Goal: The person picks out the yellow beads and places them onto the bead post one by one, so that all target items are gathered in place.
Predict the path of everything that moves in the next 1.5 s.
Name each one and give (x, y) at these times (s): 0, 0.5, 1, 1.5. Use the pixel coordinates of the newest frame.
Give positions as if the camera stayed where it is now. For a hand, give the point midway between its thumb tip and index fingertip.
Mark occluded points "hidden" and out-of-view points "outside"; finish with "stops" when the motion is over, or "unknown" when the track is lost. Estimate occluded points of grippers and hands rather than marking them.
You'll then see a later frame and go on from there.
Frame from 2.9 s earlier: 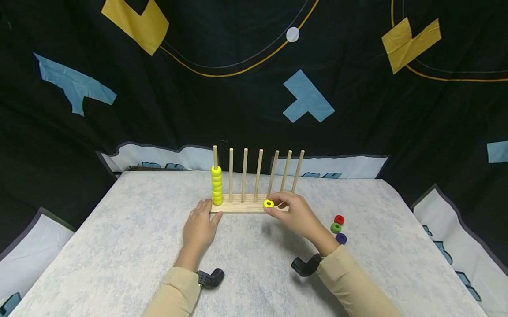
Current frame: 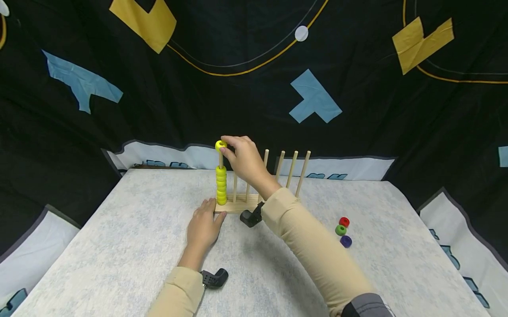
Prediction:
yellow bead: (221, 146) (221, 147) (221, 162) (221, 162)

